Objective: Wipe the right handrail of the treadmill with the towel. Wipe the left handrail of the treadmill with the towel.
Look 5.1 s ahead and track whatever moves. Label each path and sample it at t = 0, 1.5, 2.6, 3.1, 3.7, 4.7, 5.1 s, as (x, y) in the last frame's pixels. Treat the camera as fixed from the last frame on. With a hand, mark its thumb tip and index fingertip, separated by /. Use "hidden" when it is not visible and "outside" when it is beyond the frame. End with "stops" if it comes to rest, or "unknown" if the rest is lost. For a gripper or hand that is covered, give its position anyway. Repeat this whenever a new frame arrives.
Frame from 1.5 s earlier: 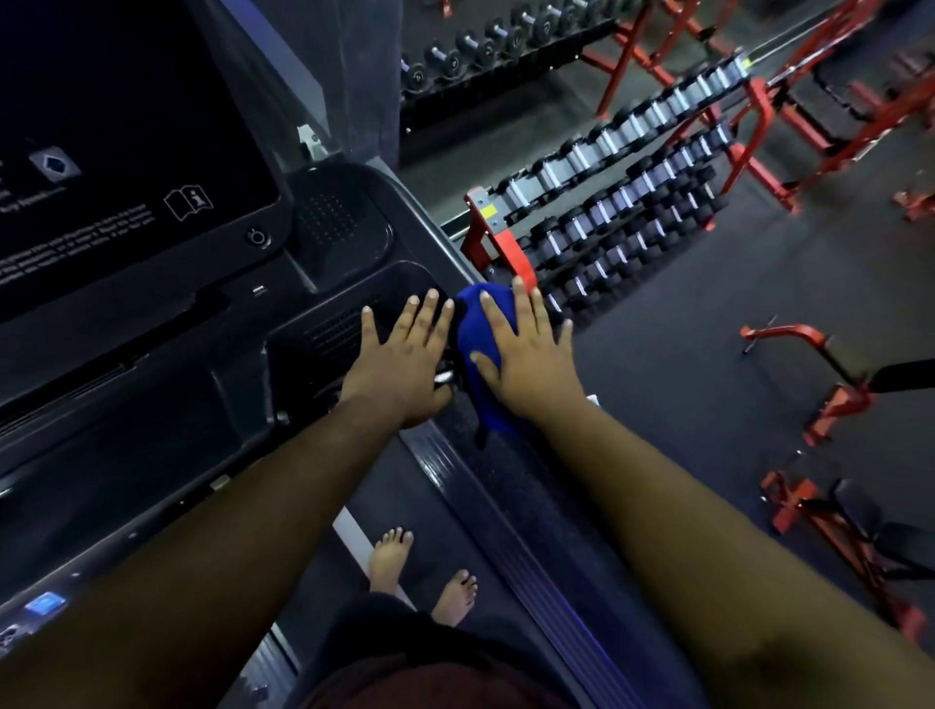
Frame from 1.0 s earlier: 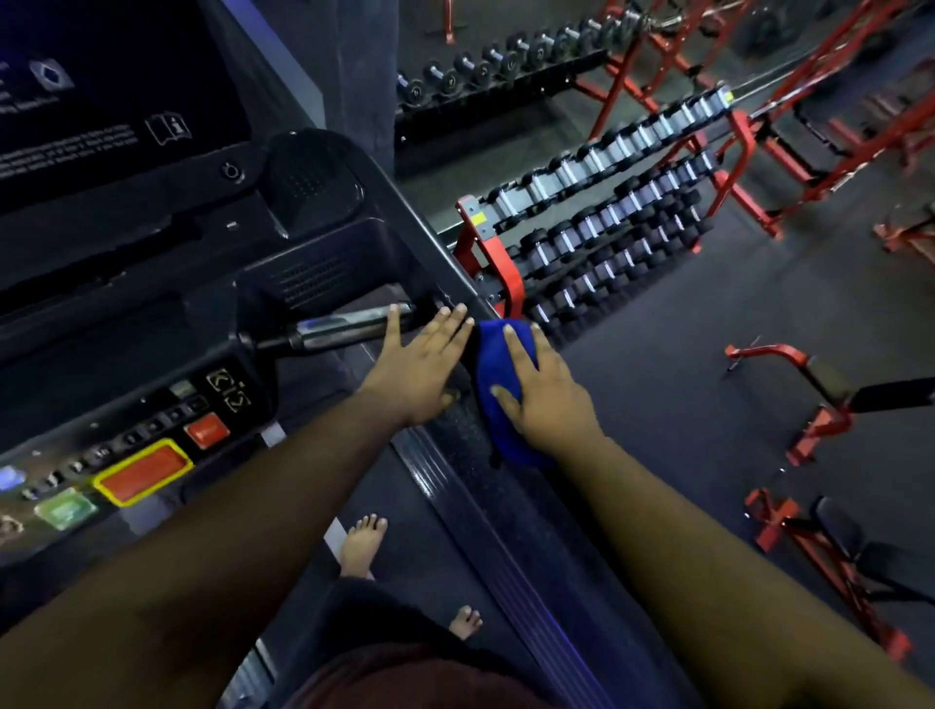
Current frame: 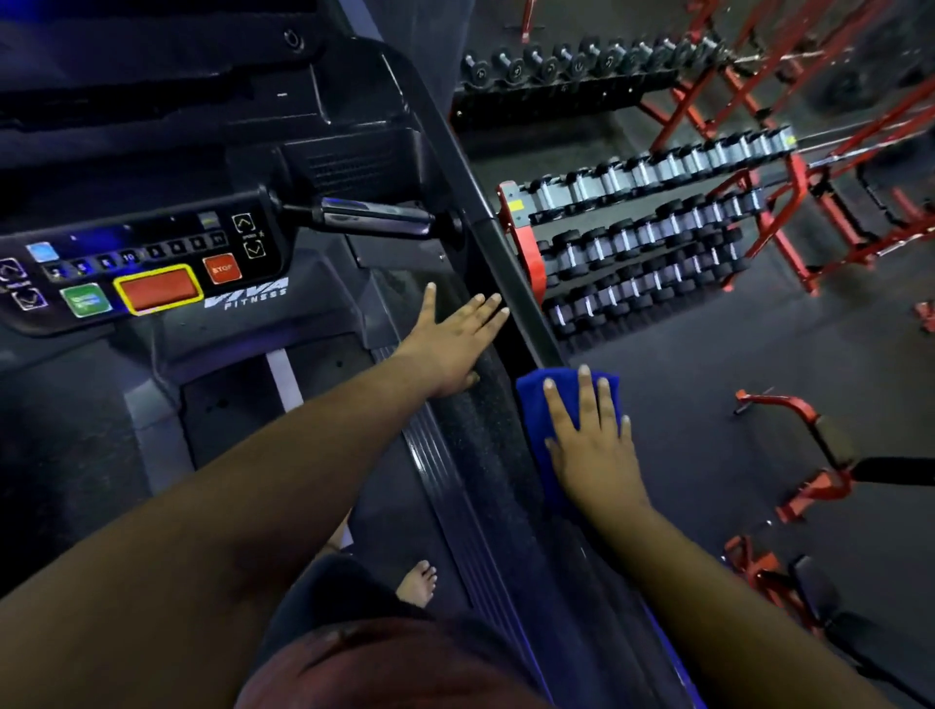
blue and black towel: (562, 424) (539, 397) (572, 459) (587, 493) (697, 698) outside outside
left hand: (472, 373)/(500, 301) (424, 285)/(464, 226) (497, 418)/(532, 354) (541, 472)/(577, 408) outside/(681, 640) outside outside
right hand: (551, 437)/(562, 378) (541, 431)/(531, 406) (587, 533)/(569, 490) (580, 506)/(616, 446) (687, 708)/(749, 671) outside outside

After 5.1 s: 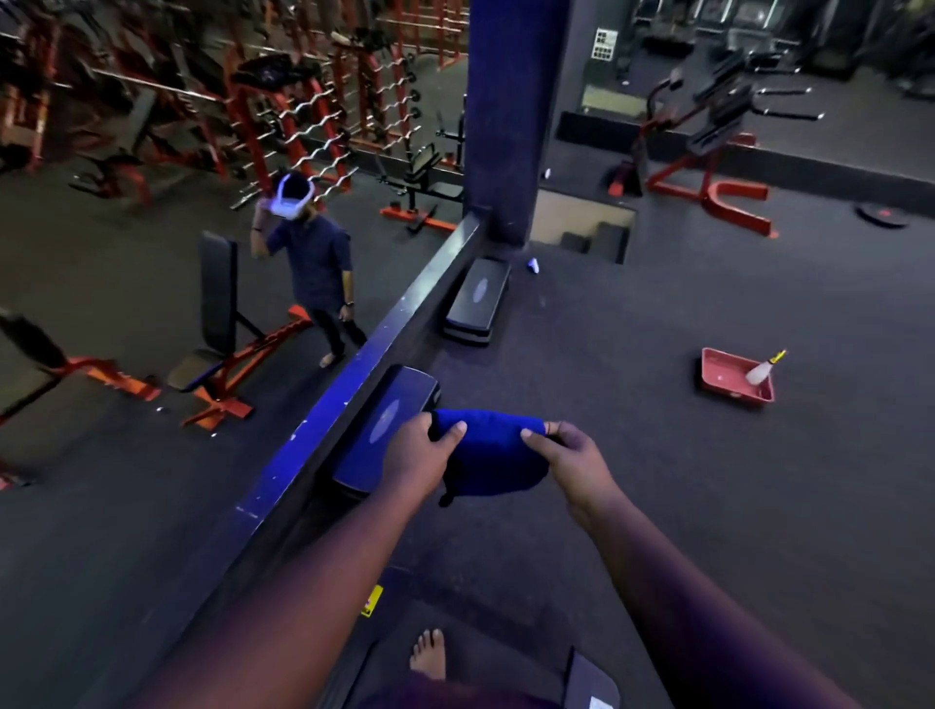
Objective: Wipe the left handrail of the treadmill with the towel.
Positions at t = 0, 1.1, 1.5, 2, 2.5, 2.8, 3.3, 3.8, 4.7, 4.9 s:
blue and black towel: (489, 453) (441, 363) (389, 369) (239, 424) (68, 512) (47, 579) outside outside outside hidden
left hand: (462, 416)/(445, 431) (421, 366)/(417, 363) (378, 378)/(359, 377) (214, 437)/(199, 437) (17, 530)/(10, 533) outside outside outside unknown
right hand: (520, 433)/(529, 438) (454, 339)/(454, 342) (395, 351)/(390, 340) (211, 404)/(207, 382) (53, 496)/(28, 504) (1, 580)/outside outside outside unknown

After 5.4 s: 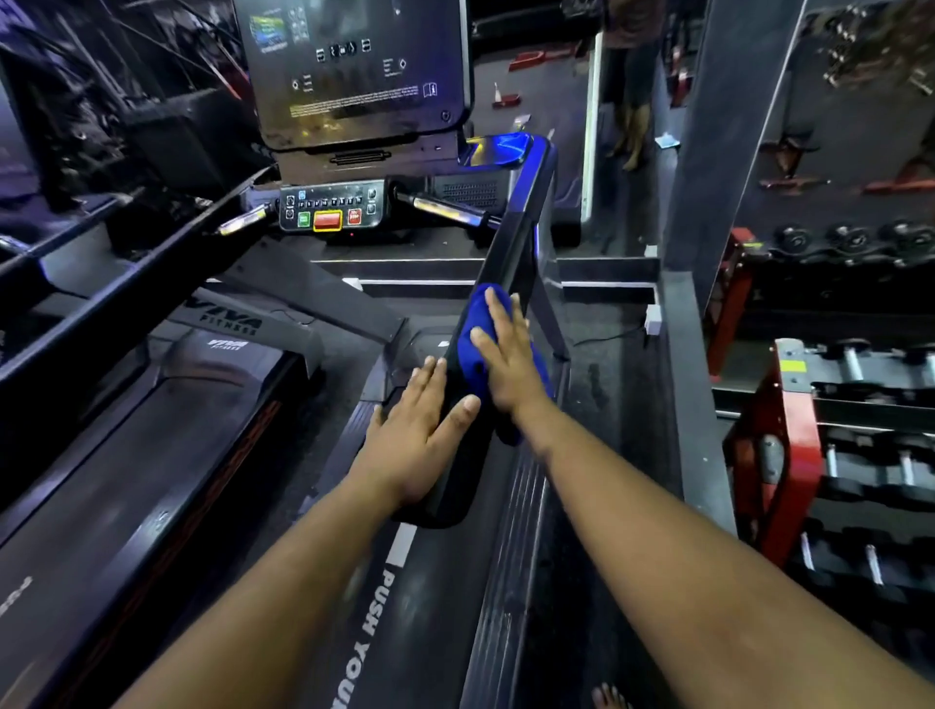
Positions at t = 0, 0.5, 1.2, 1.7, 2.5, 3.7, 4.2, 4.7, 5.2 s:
blue and black towel: (494, 348) (512, 277) (518, 270) (525, 255) (524, 273) (489, 359) (467, 442) (465, 468) (482, 388)
left hand: (479, 394)/(444, 356) (523, 300)/(480, 278) (530, 299)/(485, 272) (531, 302)/(487, 268) (532, 302)/(480, 263) (475, 418)/(408, 362) (395, 418)/(352, 368) (405, 442)/(380, 400) (475, 393)/(432, 352)
right hand: (471, 336)/(488, 296) (506, 267)/(523, 245) (509, 265)/(515, 235) (500, 241)/(496, 216) (517, 267)/(536, 249) (443, 352)/(427, 330) (410, 425)/(394, 402) (423, 450)/(416, 392) (489, 363)/(511, 332)

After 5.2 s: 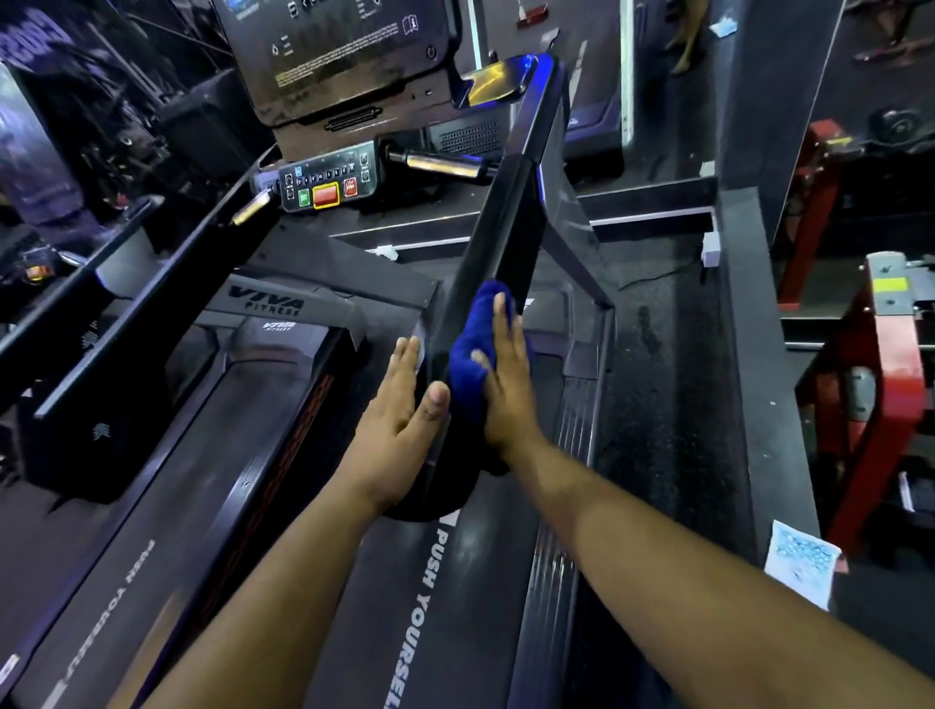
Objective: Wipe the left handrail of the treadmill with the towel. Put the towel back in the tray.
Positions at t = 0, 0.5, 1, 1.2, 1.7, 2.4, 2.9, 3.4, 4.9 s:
blue and black towel: (478, 365) (509, 249) (525, 186) (525, 164) (512, 176) (468, 339) (334, 626) outside hidden
left hand: (444, 383)/(414, 334) (491, 274)/(451, 259) (530, 222)/(477, 199) (530, 221)/(479, 196) (528, 216)/(468, 194) (455, 358)/(406, 324) (288, 620)/(324, 611) outside unknown
right hand: (479, 339)/(508, 299) (477, 223)/(476, 198) (497, 153)/(491, 137) (494, 150)/(493, 136) (497, 163)/(500, 140) (448, 350)/(469, 301) (264, 597)/(293, 502) outside unknown

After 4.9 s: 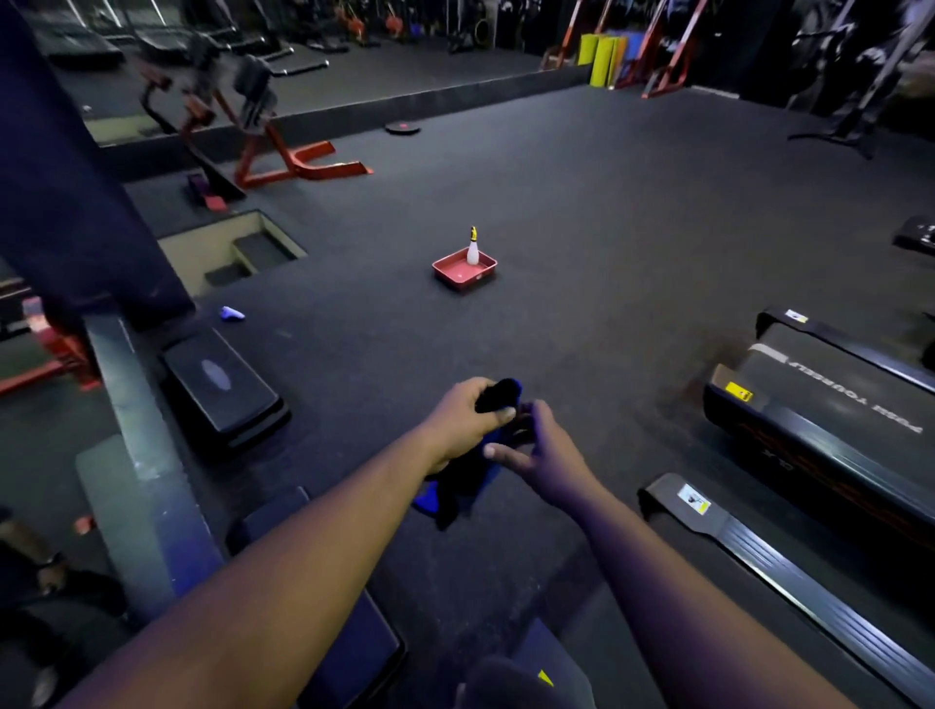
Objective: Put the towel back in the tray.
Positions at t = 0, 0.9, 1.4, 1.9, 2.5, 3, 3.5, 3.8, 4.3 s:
blue and black towel: (467, 460) (485, 236) (459, 190) (449, 148) (468, 100) (456, 129) (461, 155) (460, 191) (455, 220)
left hand: (513, 412)/(504, 397) (468, 247)/(465, 239) (428, 155)/(425, 164) (462, 128)/(460, 123) (458, 64)/(465, 82) (454, 118)/(447, 121) (451, 154)/(451, 154) (452, 190)/(452, 192) (453, 221)/(448, 224)
right hand: (483, 455)/(508, 421) (505, 206)/(496, 201) (476, 151)/(482, 154) (465, 132)/(456, 128) (470, 79)/(467, 83) (464, 116)/(469, 117) (469, 152)/(466, 150) (470, 188)/(467, 190) (464, 220)/(466, 222)

